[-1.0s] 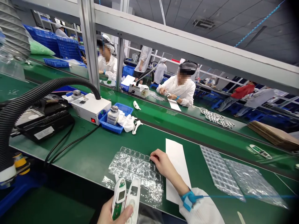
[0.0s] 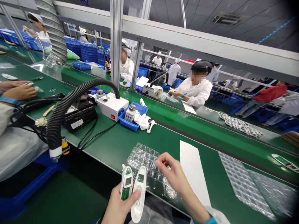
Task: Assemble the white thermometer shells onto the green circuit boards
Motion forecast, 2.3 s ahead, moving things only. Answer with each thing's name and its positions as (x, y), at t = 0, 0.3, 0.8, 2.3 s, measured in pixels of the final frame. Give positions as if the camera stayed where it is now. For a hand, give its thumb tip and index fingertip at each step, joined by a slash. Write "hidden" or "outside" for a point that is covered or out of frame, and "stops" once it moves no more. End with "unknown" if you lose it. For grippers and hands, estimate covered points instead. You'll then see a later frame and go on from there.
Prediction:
white thermometer body with green circuit board: (126, 184) (128, 184) (130, 183) (31, 185)
white thermometer front shell: (139, 194) (141, 194) (142, 193) (49, 177)
small clear display lens: (156, 163) (146, 176) (145, 177) hidden
left hand: (142, 188)/(138, 188) (145, 188)/(140, 190) (147, 187)/(141, 189) (23, 175)/(43, 181)
right hand: (158, 160)/(159, 166) (148, 174)/(151, 182) (150, 175)/(154, 182) (52, 165)/(50, 180)

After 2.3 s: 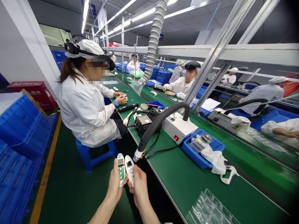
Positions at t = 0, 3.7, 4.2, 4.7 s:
white thermometer body with green circuit board: (121, 169) hidden outside outside
white thermometer front shell: (130, 170) hidden outside outside
white wiping cloth: (215, 159) (222, 166) (219, 159) (219, 159)
right hand: (134, 162)/(129, 172) (231, 158)/(227, 152) outside outside

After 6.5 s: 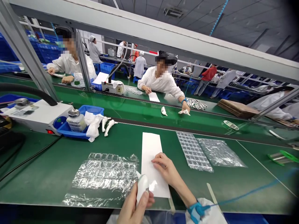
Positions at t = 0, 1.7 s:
white thermometer body with green circuit board: (142, 192) (130, 198)
white thermometer front shell: (144, 191) (133, 198)
left hand: (146, 191)/(147, 184) (129, 177)/(141, 198)
right hand: (154, 163)/(151, 164) (138, 178)/(138, 187)

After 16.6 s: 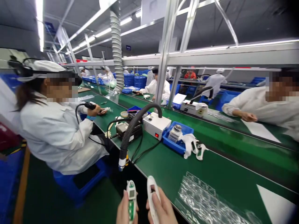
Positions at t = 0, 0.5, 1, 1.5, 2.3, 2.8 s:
white thermometer body with green circuit board: (131, 200) (113, 188) (114, 189) (114, 188) (114, 186) hidden
white thermometer front shell: (153, 199) (122, 185) (123, 187) (121, 189) (123, 182) (120, 175)
left hand: (126, 187)/(133, 194) (110, 177)/(119, 184) (111, 177)/(121, 184) unknown
right hand: (151, 189)/(146, 188) (124, 172)/(118, 184) (125, 173)/(119, 185) (124, 174)/(118, 185) (124, 183)/(123, 190) (122, 175)/(120, 182)

